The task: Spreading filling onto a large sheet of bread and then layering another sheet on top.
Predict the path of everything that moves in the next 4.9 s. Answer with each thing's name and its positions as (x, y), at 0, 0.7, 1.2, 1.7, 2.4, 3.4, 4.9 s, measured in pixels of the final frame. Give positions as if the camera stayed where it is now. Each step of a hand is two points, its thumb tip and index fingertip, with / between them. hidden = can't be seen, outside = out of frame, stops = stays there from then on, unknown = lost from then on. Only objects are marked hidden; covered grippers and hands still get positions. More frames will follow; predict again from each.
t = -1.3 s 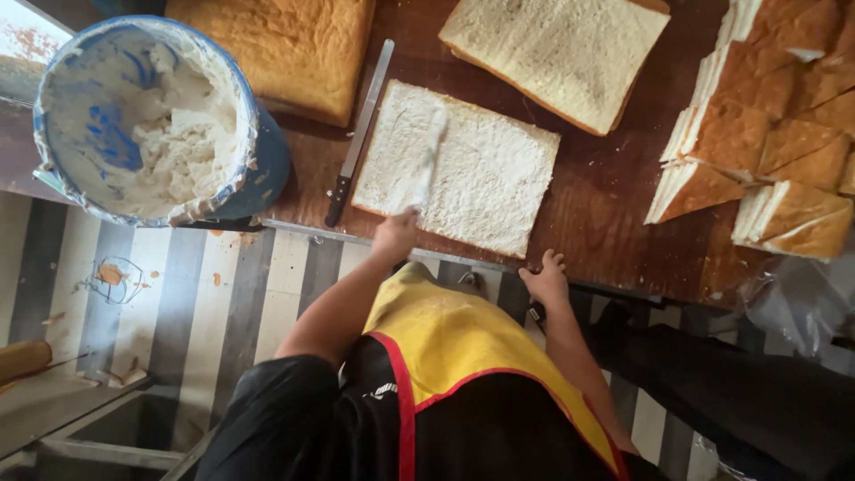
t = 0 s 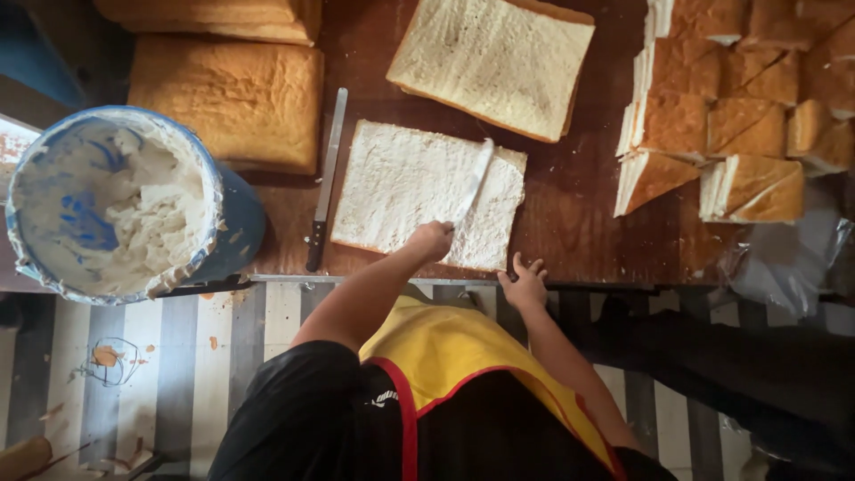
black-handled icing spatula: (469, 195) (426, 195) (169, 220) (163, 256) (153, 247) stops
large plain bread sheet with one brown crust side: (490, 61) (490, 61) (490, 61) (490, 61) outside (441, 16) (423, 233)
left hand: (453, 232)/(453, 232) (390, 248)/(394, 232) (184, 322)/(129, 301) (122, 287)/(50, 298) (278, 185)/(270, 160) (418, 125)/(409, 104) (360, 256)/(350, 247)
right hand: (497, 275)/(516, 252) (523, 249)/(526, 245) (535, 214)/(526, 187) (563, 228)/(555, 220) (545, 175)/(553, 128) (552, 152)/(553, 136) (535, 279)/(531, 275)

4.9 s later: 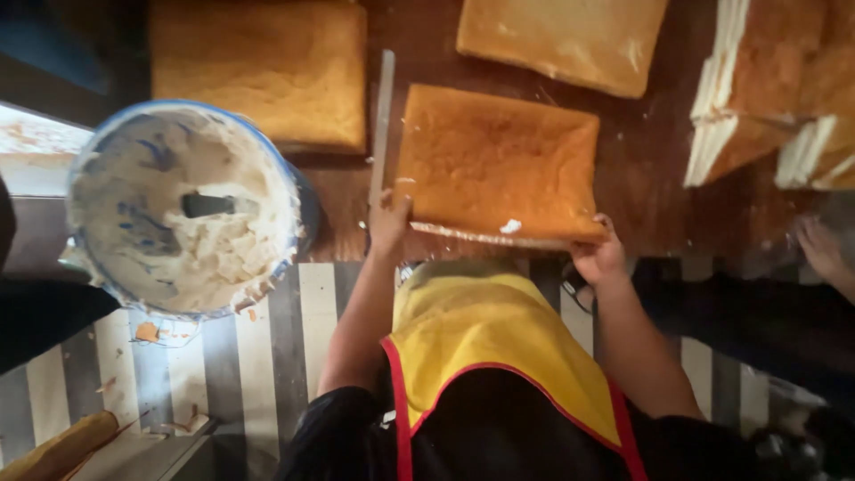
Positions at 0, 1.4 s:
large plain bread sheet with one brown crust side: (498, 166) (517, 152)
right hand: (597, 222)/(593, 217) (528, 255)/(511, 236)

